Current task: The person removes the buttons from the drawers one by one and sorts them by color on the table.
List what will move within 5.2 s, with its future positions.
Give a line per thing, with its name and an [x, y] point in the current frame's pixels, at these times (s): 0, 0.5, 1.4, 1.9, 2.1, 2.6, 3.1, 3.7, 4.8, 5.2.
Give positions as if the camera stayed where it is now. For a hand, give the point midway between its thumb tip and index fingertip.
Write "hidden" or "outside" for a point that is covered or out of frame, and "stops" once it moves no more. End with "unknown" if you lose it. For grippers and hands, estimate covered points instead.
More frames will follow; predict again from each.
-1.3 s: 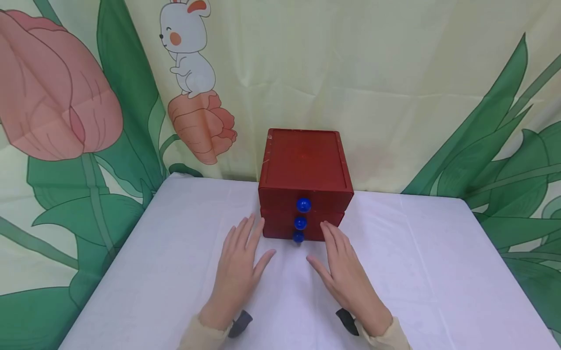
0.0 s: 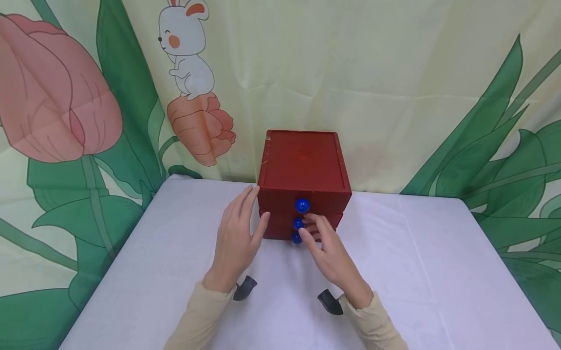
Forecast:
red drawer with blue knob: [303, 202] [303, 202] [303, 202] [303, 202] [304, 202] [304, 203] [304, 205] [304, 207] [304, 213] [304, 217]
left hand: [266, 202] [266, 185] [270, 175] stops
right hand: [303, 225] [300, 219] [301, 212] [298, 208] [298, 208] [299, 208] [298, 212] [298, 218] [299, 231] [299, 236]

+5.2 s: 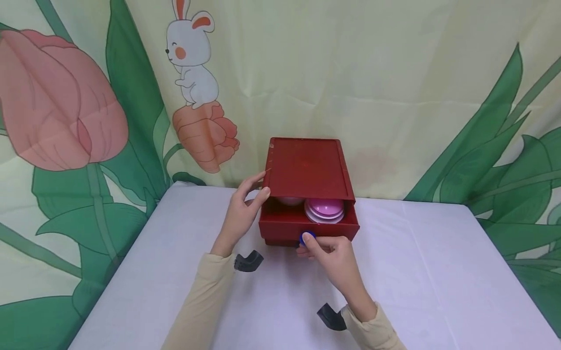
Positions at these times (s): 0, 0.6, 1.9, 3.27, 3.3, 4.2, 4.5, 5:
red drawer with blue knob: [308, 223] [308, 226] [309, 233] [310, 240] [310, 240] [308, 244] stops
right hand: [303, 242] [304, 249] [306, 264] [307, 280] [307, 280] [305, 292] [305, 295] [304, 299]

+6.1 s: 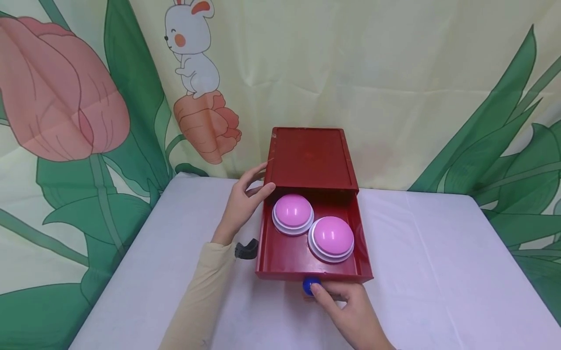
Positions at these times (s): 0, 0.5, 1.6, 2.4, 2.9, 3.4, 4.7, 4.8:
right hand: [312, 290] [322, 287] [351, 267] [342, 242] [336, 238] [332, 241] [328, 246] [327, 246]

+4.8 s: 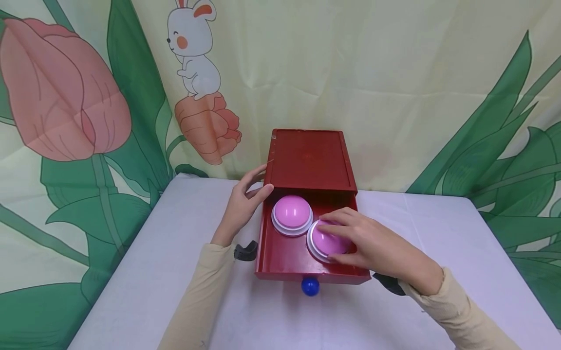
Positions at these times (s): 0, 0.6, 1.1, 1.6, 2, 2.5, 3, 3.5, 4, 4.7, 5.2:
pink button with white base: [330, 240] [329, 239] [331, 232] [340, 225] [352, 218] [370, 213] [378, 210] [384, 210] [379, 213] [375, 219] [372, 225]
right hand: [326, 246] [328, 246] [331, 241] [339, 233] [352, 226] [371, 220] [381, 219] [387, 215] [380, 217] [374, 223] [368, 227]

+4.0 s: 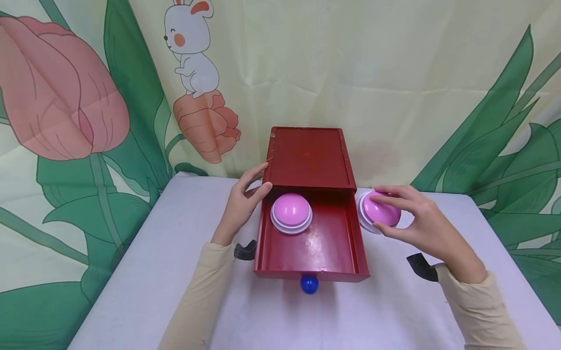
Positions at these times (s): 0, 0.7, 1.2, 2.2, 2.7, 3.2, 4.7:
pink button with white base: [379, 211] [375, 218] [372, 224] [369, 229] stops
right hand: [380, 216] [374, 221] [368, 226] [365, 228] [365, 227] [366, 227] [366, 202]

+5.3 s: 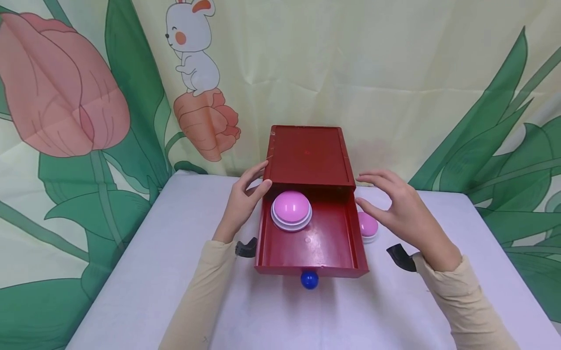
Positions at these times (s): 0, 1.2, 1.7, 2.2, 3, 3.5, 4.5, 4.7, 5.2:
pink button with white base: [291, 209] [291, 209] [291, 209] [291, 209] [290, 210] [290, 210] [299, 212] [303, 210] [317, 206]
right hand: [361, 193] [318, 195] [303, 203] [294, 208] [291, 212] [289, 212] [298, 216] [302, 215] [316, 210]

